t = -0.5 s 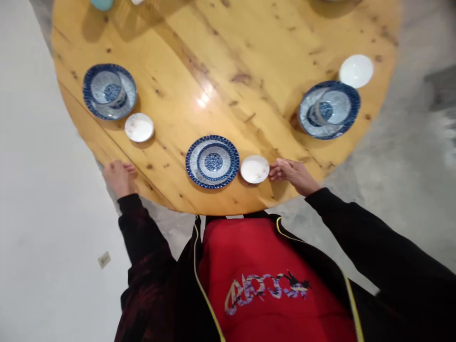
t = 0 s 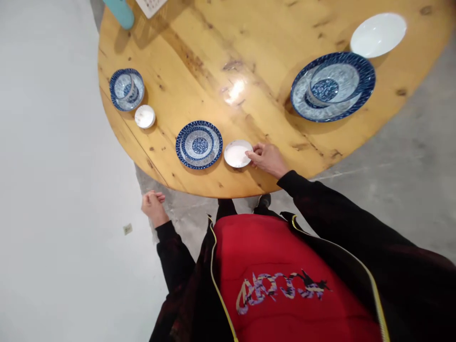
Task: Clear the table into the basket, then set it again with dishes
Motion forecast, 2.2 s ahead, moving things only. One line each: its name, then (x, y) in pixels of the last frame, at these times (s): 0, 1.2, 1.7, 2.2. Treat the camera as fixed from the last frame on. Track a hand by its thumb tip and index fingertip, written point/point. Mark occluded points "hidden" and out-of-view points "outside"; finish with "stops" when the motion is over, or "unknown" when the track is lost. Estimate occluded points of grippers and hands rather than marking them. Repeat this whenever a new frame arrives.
left hand: (152, 194)/(154, 191) outside outside outside
right hand: (246, 153)/(249, 155) outside unknown

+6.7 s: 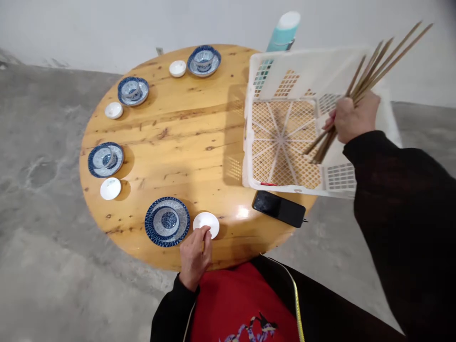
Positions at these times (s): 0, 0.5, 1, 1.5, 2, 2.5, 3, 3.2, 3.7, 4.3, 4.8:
bunch of wooden chopsticks: (274, 150) (247, 160) (215, 172) (170, 208) (157, 217) (163, 217) (174, 220) (175, 220) (161, 211) (140, 216) (139, 215)
pair of wooden chopsticks: hidden hidden hidden hidden hidden (173, 220) (178, 228) (177, 229) (198, 229) (208, 224) (209, 226)
left hand: (206, 233)/(210, 230) (181, 231)/(188, 228) (156, 229)/(161, 225) (161, 232)/(175, 233) (154, 243)/(165, 242) (158, 245)/(165, 245) (170, 247)/(172, 247) (172, 247)/(175, 246) (161, 238)/(162, 241) (143, 242)/(146, 245) (142, 240)/(146, 244)

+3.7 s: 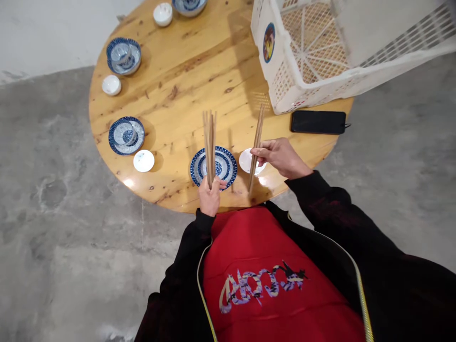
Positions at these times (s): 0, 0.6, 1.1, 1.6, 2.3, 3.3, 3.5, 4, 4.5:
bunch of wooden chopsticks: (210, 152) (188, 168) (187, 166) (206, 164) (210, 193) (120, 223) (112, 212) (116, 172) (130, 160)
pair of wooden chopsticks: (256, 152) (251, 161) (253, 162) (256, 159) stops
pair of wooden chopsticks: hidden hidden hidden hidden hidden (147, 211) (141, 203) (146, 171) (153, 159)
left hand: (219, 175)/(219, 181) (201, 188)/(203, 192) (200, 185)/(202, 191) (214, 185)/(216, 189) (222, 217)/(225, 216) (131, 242)/(137, 244) (120, 231)/(127, 233) (123, 190)/(126, 195) (132, 177)/(136, 180)
right hand: (245, 152)/(255, 159) (249, 162)/(250, 166) (248, 161)/(251, 166) (232, 163)/(235, 169) (213, 203)/(223, 203) (123, 230)/(140, 223) (117, 217)/(134, 211) (130, 170)/(142, 171) (143, 146)/(154, 152)

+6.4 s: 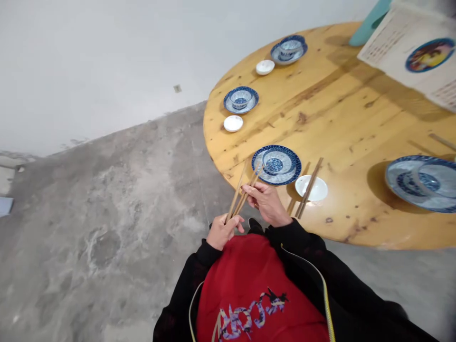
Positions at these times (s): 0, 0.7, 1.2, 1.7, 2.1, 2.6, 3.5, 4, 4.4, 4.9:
bunch of wooden chopsticks: (239, 195) (187, 147) (199, 116) (207, 110) (213, 109) (218, 110) (217, 110) (207, 98) (206, 85) (193, 71)
pair of wooden chopsticks: hidden (219, 154) (226, 125) (230, 118) (230, 120) (236, 123) stops
left hand: (241, 215)/(244, 221) (193, 161)/(194, 167) (202, 126)/(203, 133) (206, 119)/(206, 125) (207, 119)/(207, 125) (213, 123)/(214, 126) (212, 120)/(213, 126) (204, 105)/(205, 117) (197, 91)/(197, 106) (188, 76)/(187, 90)
right hand: (242, 185)/(246, 193) (223, 143)/(231, 149) (235, 115)/(239, 122) (239, 107)/(241, 115) (242, 111)/(245, 119) (251, 117)/(252, 119) (260, 116)/(256, 122) (236, 98)/(234, 105) (202, 76)/(202, 88) (189, 59)/(191, 72)

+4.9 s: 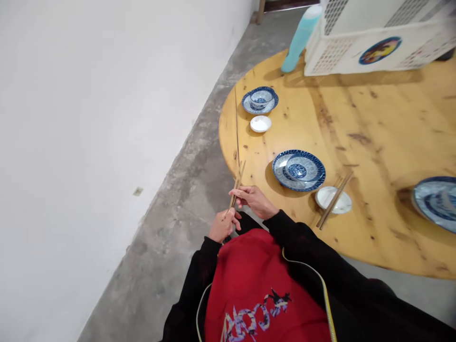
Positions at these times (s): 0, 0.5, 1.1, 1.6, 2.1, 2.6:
bunch of wooden chopsticks: (234, 195) (232, 152) (259, 120) stops
left hand: (236, 207)/(239, 219) (227, 165)/(226, 179) (237, 127)/(235, 134) stops
right hand: (231, 191)/(231, 197) (229, 147)/(227, 156) (267, 113)/(269, 118) (271, 114)/(276, 116) (271, 114)/(274, 116) (269, 112)/(272, 115)

